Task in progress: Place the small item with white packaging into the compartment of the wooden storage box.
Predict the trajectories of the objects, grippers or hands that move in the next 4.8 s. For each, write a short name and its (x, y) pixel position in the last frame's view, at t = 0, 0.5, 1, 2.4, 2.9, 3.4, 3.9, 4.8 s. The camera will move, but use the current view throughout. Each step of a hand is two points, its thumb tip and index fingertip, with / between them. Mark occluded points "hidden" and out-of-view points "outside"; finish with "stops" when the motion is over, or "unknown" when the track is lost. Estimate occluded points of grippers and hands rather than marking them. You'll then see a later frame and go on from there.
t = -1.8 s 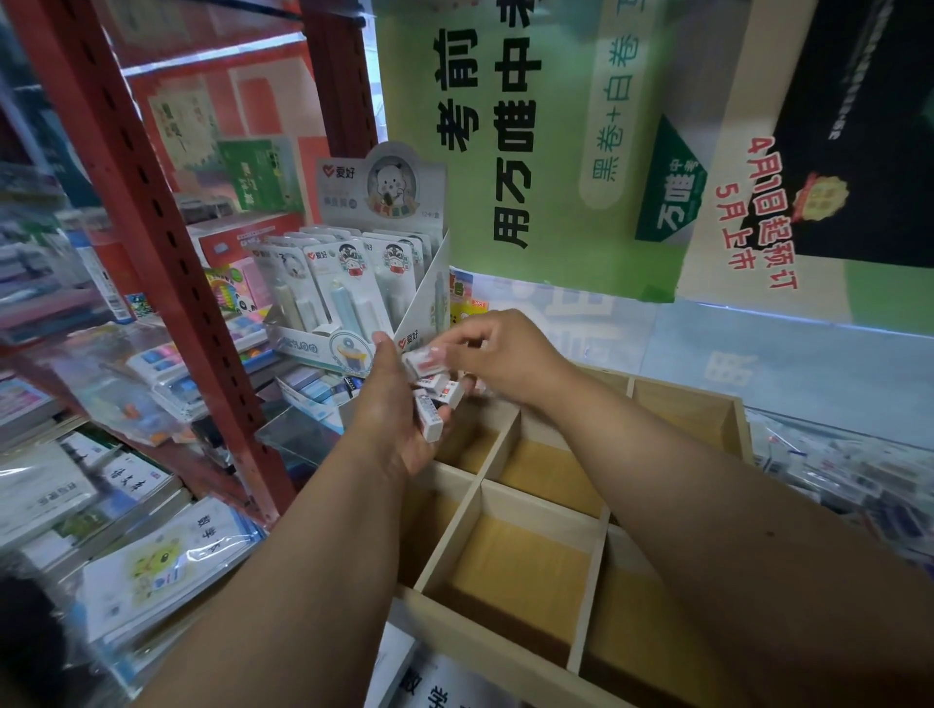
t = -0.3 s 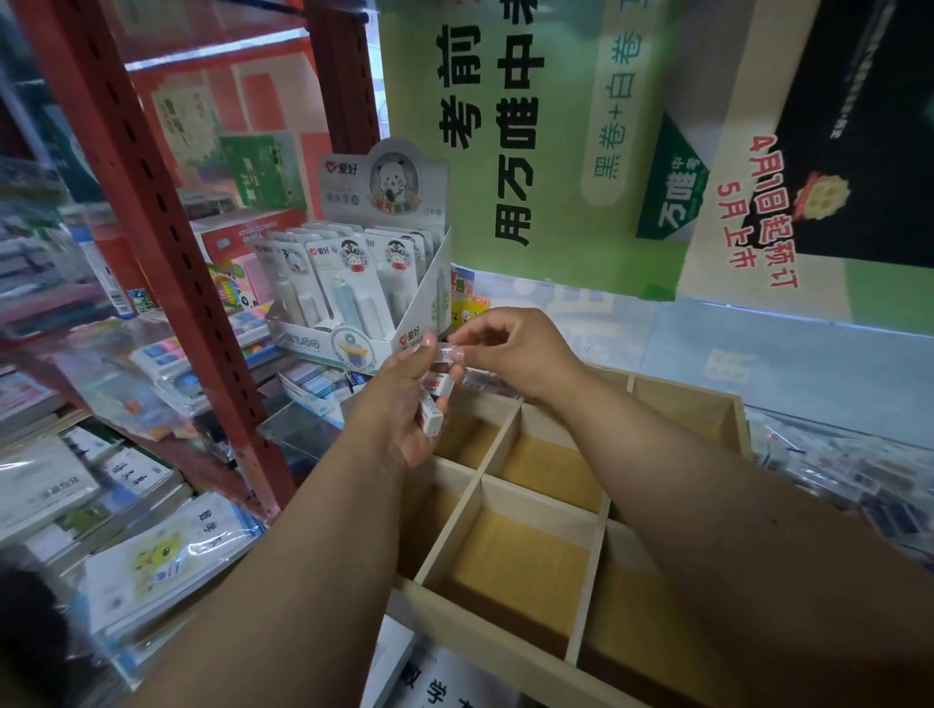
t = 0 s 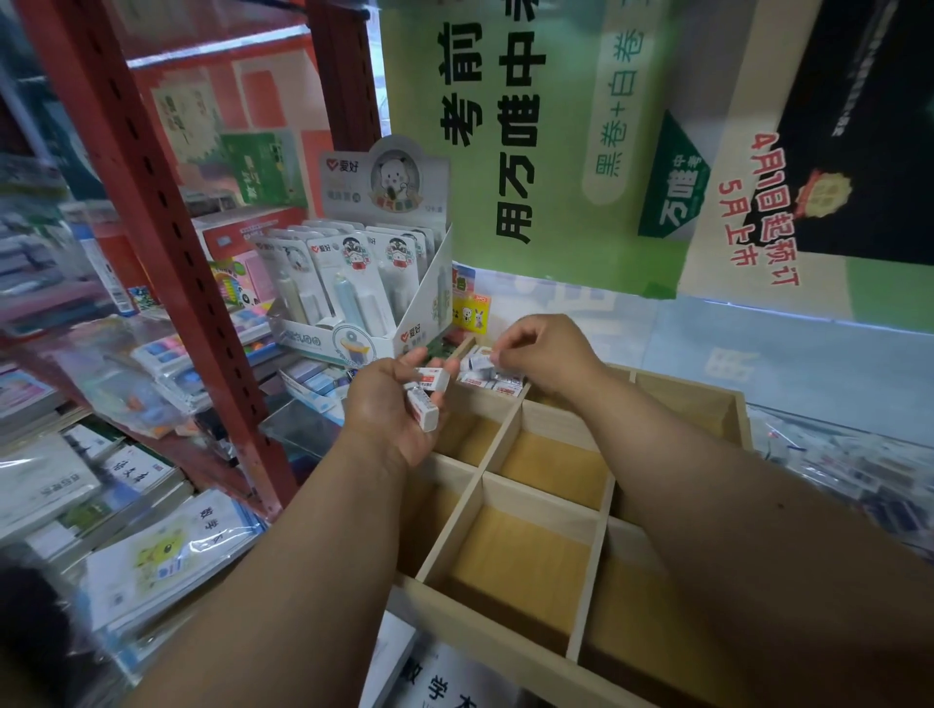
small white eraser with red label: (486, 361) (491, 378) hidden (503, 381) stops
small white eraser with red label: (430, 380) (441, 359) (443, 357) hidden hidden (477, 362) stops
small white eraser with red label: (423, 409) (425, 406) (433, 414) (490, 362) (482, 350) stops
left hand: (422, 376)/(434, 348) (427, 346)/(430, 348) (441, 339)/(447, 336) (430, 357)/(441, 346) (424, 364)/(439, 345) (425, 368)/(440, 347) (436, 346)/(453, 345) (690, 507)/(717, 493)
right hand: (494, 357)/(495, 357) (485, 376)/(479, 375) (445, 365)/(452, 353) (490, 364)/(500, 359) (501, 355)/(486, 340) (509, 356)/(501, 379) (515, 323)/(497, 345) outside/(929, 452)

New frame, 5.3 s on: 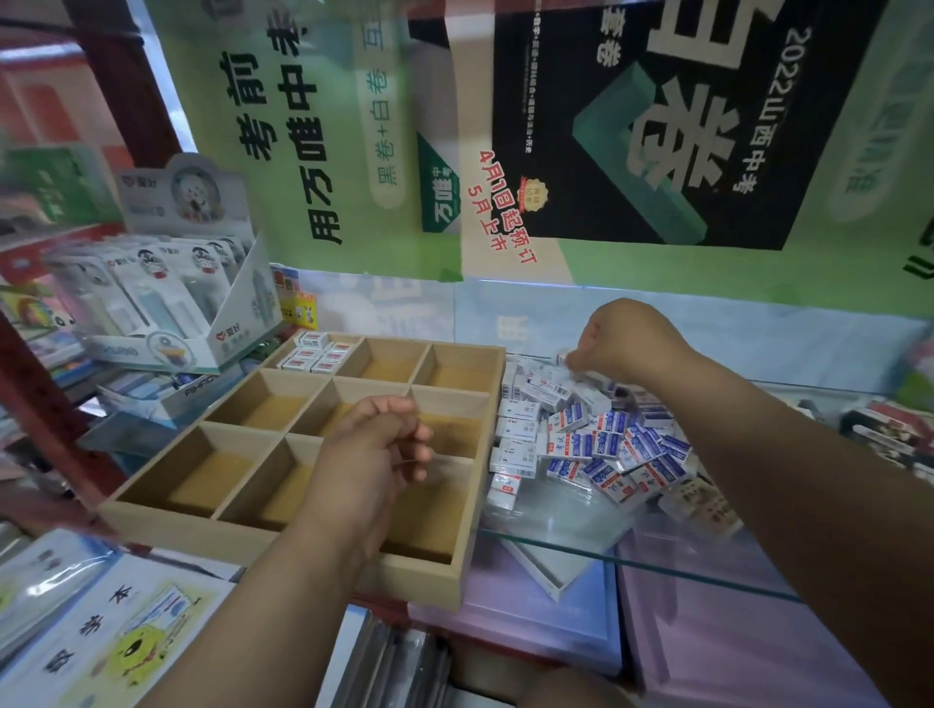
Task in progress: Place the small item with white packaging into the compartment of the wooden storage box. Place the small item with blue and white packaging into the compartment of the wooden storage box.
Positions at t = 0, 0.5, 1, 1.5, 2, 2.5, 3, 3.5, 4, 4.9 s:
small white eraser with red label: (566, 361) (337, 334) (324, 339) stops
small blue and white eraser: hidden hidden hidden hidden hidden (498, 477) (464, 414) (410, 435) stops
small eraser with red and blue label: (504, 492) (504, 492) (504, 492) (504, 492) (504, 492) (504, 492) (504, 492) (504, 492) (504, 492) (534, 508)
left hand: (405, 419)/(413, 404) (282, 388)/(285, 379) (274, 384)/(271, 375) (308, 384)/(306, 378) (388, 406)/(387, 399) (381, 421)/(378, 407) (411, 370)/(462, 394) (402, 394)/(430, 408) stops
right hand: (564, 359)/(587, 361) (352, 330)/(349, 330) (333, 332)/(336, 328) (513, 325)/(522, 328) (508, 394)/(516, 369) (479, 521)/(495, 461) (422, 387)/(438, 384) (484, 435)/(502, 393) (480, 438)/(489, 409) (532, 535)/(527, 520)

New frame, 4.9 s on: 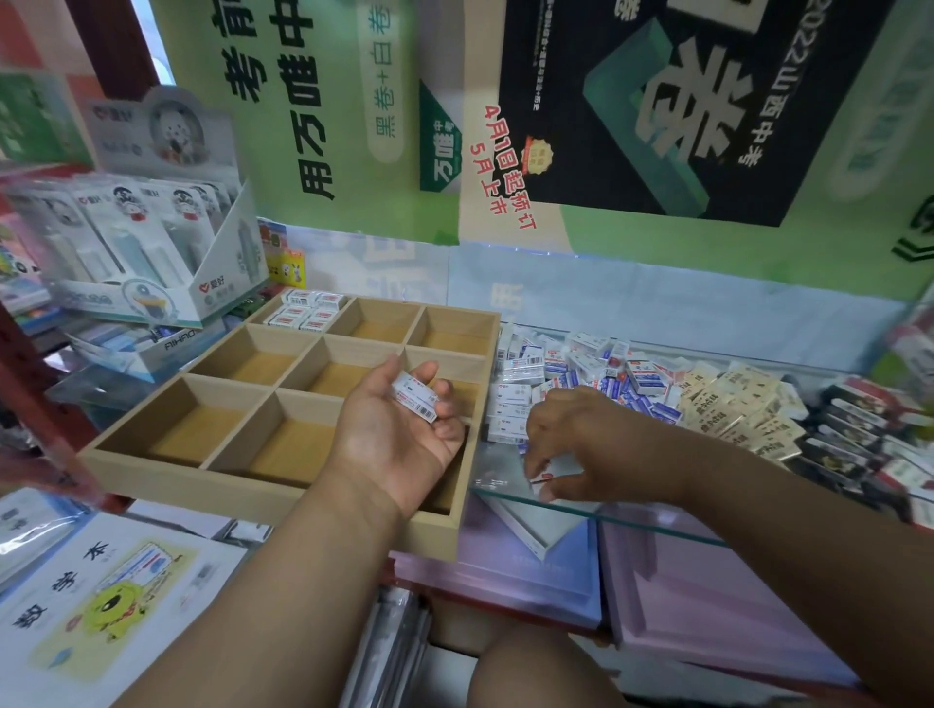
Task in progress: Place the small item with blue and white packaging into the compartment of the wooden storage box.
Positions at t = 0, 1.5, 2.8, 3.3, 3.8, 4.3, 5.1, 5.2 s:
small blue and white eraser: (414, 396) (426, 383) (395, 353) (260, 295) (280, 307) (287, 304) (281, 295) (284, 295)
small blue and white eraser: hidden (442, 412) (409, 382) (273, 318) (292, 326) (299, 322) (300, 314) (301, 314)
small blue and white eraser: hidden (447, 390) (408, 359) (266, 300) (288, 310) (294, 307) stops
small blue and white eraser: hidden hidden (422, 333) (273, 278) (296, 284) (324, 290) (401, 324) (400, 324)
small blue and white eraser: hidden hidden (515, 304) (371, 318) (366, 322) (358, 312) stops
left hand: (408, 355)/(437, 370) (443, 338)/(450, 375) (414, 314)/(444, 332) (264, 260)/(297, 277) (281, 267)/(307, 274) (297, 279)/(311, 280) (287, 301)/(299, 281) (299, 304)/(306, 287)
right hand: (536, 497)/(531, 482) (564, 353)/(618, 344) (520, 316)/(531, 308) (392, 313)/(391, 313) (391, 310)/(390, 321) (342, 289)/(346, 284) (419, 313)/(418, 316) (413, 302)/(413, 314)

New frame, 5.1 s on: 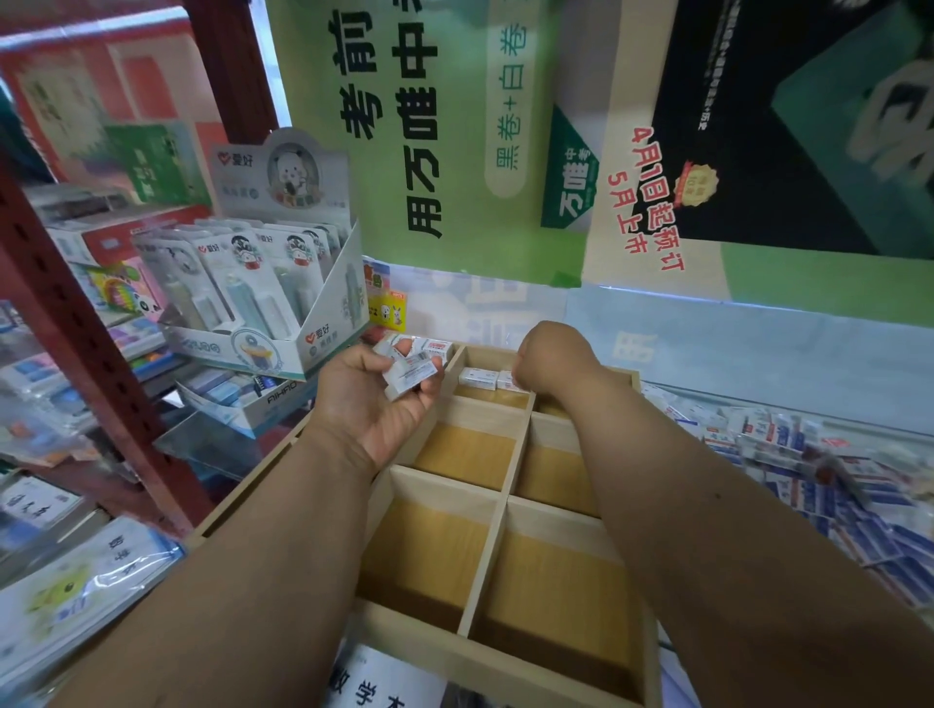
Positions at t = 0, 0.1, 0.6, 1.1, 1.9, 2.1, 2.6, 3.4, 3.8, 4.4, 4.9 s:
small blue and white eraser: (393, 356) (396, 356) (410, 357) (407, 365) (388, 352) (413, 346) (405, 351) (428, 348) (433, 354) (446, 337) (469, 382)
small blue and white eraser: (412, 378) (411, 376) (410, 375) (413, 381) (399, 385) (404, 386) (405, 379) (510, 397) hidden hidden hidden
small blue and white eraser: (410, 365) (408, 363) (419, 350) (430, 338) (472, 380) (474, 387) (474, 387) (474, 387) hidden hidden hidden
left hand: (399, 364)/(411, 340) (411, 365)/(417, 344) (409, 366)/(415, 345) (408, 332)/(430, 336) (376, 327)/(405, 340) (402, 332)/(413, 339) (402, 368)/(417, 339) (418, 337)/(419, 335) (419, 350)/(426, 338) (429, 336)/(444, 340) (385, 331)/(417, 340)
right hand: (532, 368)/(533, 373) (527, 356)/(528, 371) (478, 364)/(486, 374) (438, 348)/(433, 325) (477, 393)/(491, 387) (464, 362)/(473, 365) (495, 345)/(500, 344) (494, 377)/(506, 374) (443, 368)/(445, 345) (439, 352)/(445, 328) (473, 388)/(486, 378)

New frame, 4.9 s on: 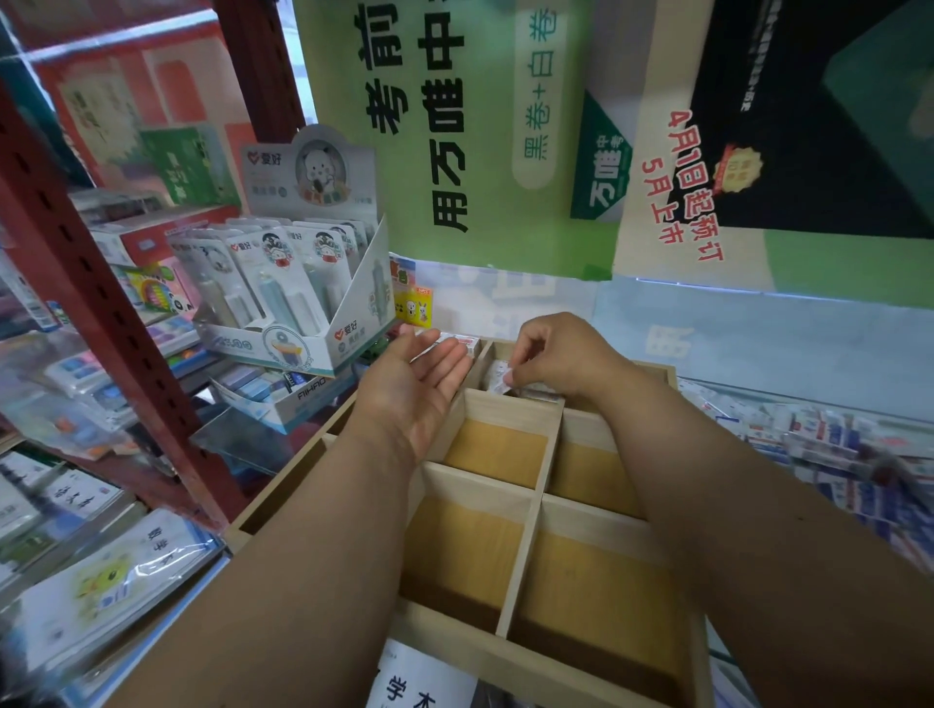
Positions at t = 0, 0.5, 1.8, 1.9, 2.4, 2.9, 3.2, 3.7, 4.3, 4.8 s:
small blue and white eraser: hidden hidden hidden hidden (741, 407) (745, 409) (746, 378) (476, 335) (543, 392) (543, 396)
small blue and white eraser: hidden hidden hidden hidden hidden hidden (730, 387) (453, 348) (458, 356) (459, 355)
small blue and white eraser: hidden hidden hidden hidden hidden hidden (748, 395) (476, 367) (445, 370) (442, 373)
left hand: (415, 326)/(446, 335) (415, 330)/(448, 338) (434, 315)/(465, 340) (434, 316)/(465, 341) (434, 317)/(465, 341) (429, 321)/(462, 345) (437, 322)/(465, 342) (434, 299)/(484, 316) (453, 340)/(453, 337) (455, 349)/(456, 338)
right hand: (504, 384)/(517, 374) (515, 389)/(513, 395) (691, 389)/(683, 384) (686, 390)/(697, 391) (704, 407)/(716, 398) (709, 416)/(717, 405) (713, 379)/(724, 374) (459, 360)/(462, 338) (536, 384)/(522, 358) (538, 396)/(532, 390)

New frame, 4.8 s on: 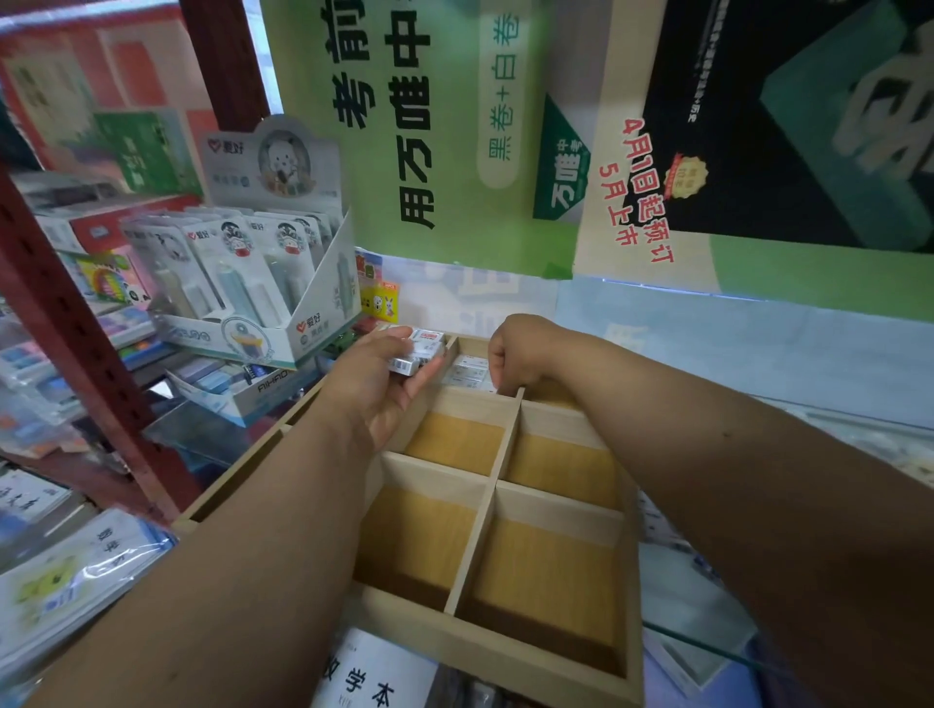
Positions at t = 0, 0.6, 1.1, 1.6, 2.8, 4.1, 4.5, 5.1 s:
small blue and white eraser: (420, 347) (440, 339) (476, 357) (469, 363) (470, 355) (470, 355) (470, 355) hidden
small blue and white eraser: (403, 365) (408, 374) (398, 349) (381, 329) (502, 356) hidden hidden hidden
small blue and white eraser: hidden hidden hidden hidden hidden (639, 394) (602, 351) (526, 369)
small blue and white eraser: hidden hidden hidden hidden hidden hidden (616, 376) (545, 403)
left hand: (416, 341)/(417, 330) (424, 327)/(421, 328) (390, 357)/(396, 327) (399, 325)/(397, 322) (388, 307)/(405, 320) (487, 298)/(512, 316) (613, 310)/(670, 335) (530, 345)/(561, 367)
right hand: (499, 389)/(493, 383) (449, 353)/(447, 333) (489, 361)/(489, 350) (476, 365)/(489, 360) (522, 346)/(521, 347) (638, 428)/(644, 390) (612, 366)/(596, 338) (662, 446)/(682, 412)

